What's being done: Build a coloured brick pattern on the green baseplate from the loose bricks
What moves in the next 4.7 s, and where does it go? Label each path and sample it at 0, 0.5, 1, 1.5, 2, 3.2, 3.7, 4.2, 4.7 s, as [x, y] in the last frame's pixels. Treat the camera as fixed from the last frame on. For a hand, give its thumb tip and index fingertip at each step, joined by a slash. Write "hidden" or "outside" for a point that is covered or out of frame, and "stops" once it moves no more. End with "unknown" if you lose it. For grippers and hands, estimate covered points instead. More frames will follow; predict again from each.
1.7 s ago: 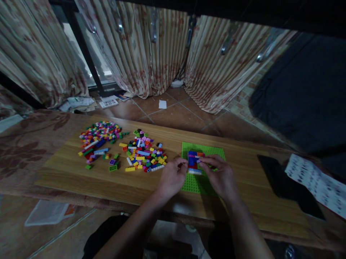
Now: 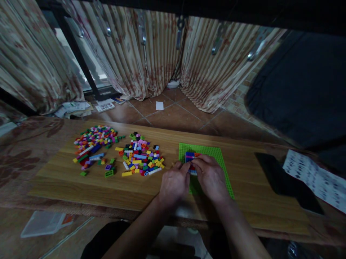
small blue-purple brick: [191, 163] [192, 163] [196, 161] [192, 162] [192, 161] [194, 160] [193, 160] [193, 159] [198, 157]
right hand: [195, 164]/[189, 165] [195, 162]/[190, 166] [202, 160]/[196, 162] [196, 162]/[192, 165] [196, 163]/[193, 168] [199, 161]/[197, 166] [198, 163]/[195, 167] [195, 160]/[194, 164] [198, 156]/[201, 158]

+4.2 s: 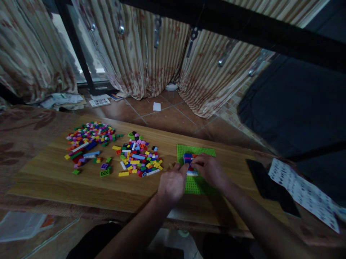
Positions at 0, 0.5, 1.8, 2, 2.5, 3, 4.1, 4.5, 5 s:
small blue-purple brick: [191, 163] [196, 160] [186, 176] [187, 179] [195, 165] stops
left hand: [186, 174]/[188, 166] [186, 174]/[189, 163] [189, 176]/[186, 179] [189, 178]/[187, 180] [183, 173]/[186, 165] [186, 175]/[192, 164] [187, 177]/[193, 167] stops
right hand: [193, 164]/[191, 167] [196, 160]/[198, 162] [186, 179]/[183, 175] [188, 182]/[184, 178] [198, 167]/[195, 165] [196, 167]/[193, 165] [196, 167]/[190, 169] [197, 167]/[191, 171] [198, 167]/[192, 165]

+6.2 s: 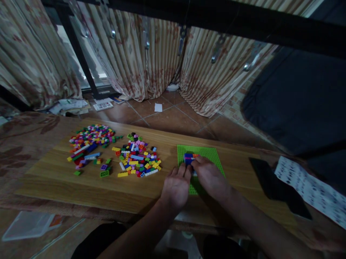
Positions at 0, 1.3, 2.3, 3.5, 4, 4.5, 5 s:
long white brick: [151, 173] [151, 173] [151, 173] [151, 173] [151, 173] [153, 173] [176, 180]
left hand: [186, 178]/[191, 167] [184, 176]/[187, 166] [183, 177]/[188, 163] [184, 184]/[185, 168] [206, 222]/[210, 215] [174, 187]/[180, 178] [173, 181]/[179, 180]
right hand: [197, 167]/[192, 171] [195, 169]/[192, 167] [193, 163]/[193, 165] [204, 169]/[203, 166] [161, 178]/[156, 172] [160, 178]/[156, 177] [182, 183]/[178, 182]

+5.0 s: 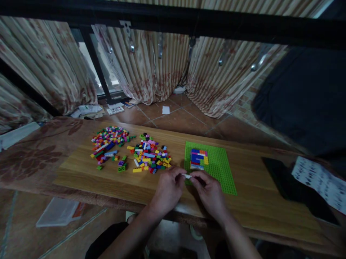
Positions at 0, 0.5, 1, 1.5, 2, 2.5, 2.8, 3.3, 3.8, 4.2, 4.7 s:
long white brick: [186, 176] [180, 176] [154, 157] [149, 162] [143, 166] stops
small yellow brick: hidden hidden [168, 167] [170, 166] [196, 173] [209, 165] [206, 164] stops
left hand: [183, 176]/[189, 176] [176, 177]/[180, 179] [149, 159]/[153, 159] [158, 159]/[161, 157] [194, 174]/[196, 174] [194, 169]/[200, 161] [197, 171]/[203, 162] [196, 173]/[202, 162] [196, 173]/[202, 163] [195, 174]/[203, 162] [179, 158]/[179, 147]
right hand: [192, 178]/[188, 178] [190, 179]/[186, 179] [177, 171]/[173, 169] [173, 168]/[170, 168] [196, 176]/[193, 175] [213, 166]/[209, 165] [210, 165]/[207, 164] [209, 164]/[207, 165] [208, 163]/[206, 165] [208, 164]/[204, 165] [213, 164]/[210, 163]

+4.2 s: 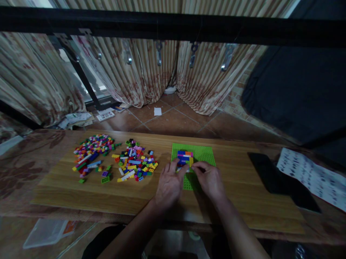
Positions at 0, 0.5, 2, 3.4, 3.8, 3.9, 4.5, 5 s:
small dark green brick: hidden hidden [156, 172] [171, 172] [168, 176] [169, 175] [175, 167] [167, 171]
left hand: [181, 177]/[189, 165] [163, 164]/[162, 153] [139, 165]/[142, 164] [167, 171]/[171, 170] [167, 170]/[171, 170] [166, 170]/[171, 170] [171, 170]/[175, 166] [166, 174]/[170, 173]
right hand: [194, 166]/[190, 168] [196, 168]/[194, 167] [153, 175]/[151, 174] [171, 175]/[169, 174] [168, 182]/[163, 182] [167, 183]/[162, 184] [178, 172]/[177, 172] [171, 176]/[172, 175]

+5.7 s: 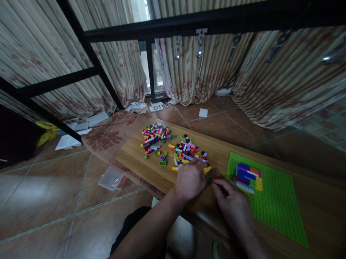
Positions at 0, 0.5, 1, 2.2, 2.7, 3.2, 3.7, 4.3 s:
long white brick: [182, 169] [182, 171] [181, 179] stops
short white brick: hidden hidden hidden [229, 179] [241, 175] [241, 178] [244, 178] [246, 178]
left hand: [200, 169]/[205, 166] [179, 162]/[175, 163] [175, 159]/[173, 162] [225, 182]/[228, 184] [240, 174]/[238, 175] [238, 175]/[240, 177] [241, 176]/[243, 179] [242, 176]/[243, 177]
right hand: [215, 185]/[212, 182] [218, 186]/[212, 186] [213, 190]/[209, 189] [238, 185]/[235, 176] [260, 181]/[255, 175] [283, 180]/[273, 178] [269, 181]/[261, 181] [263, 179]/[259, 181]

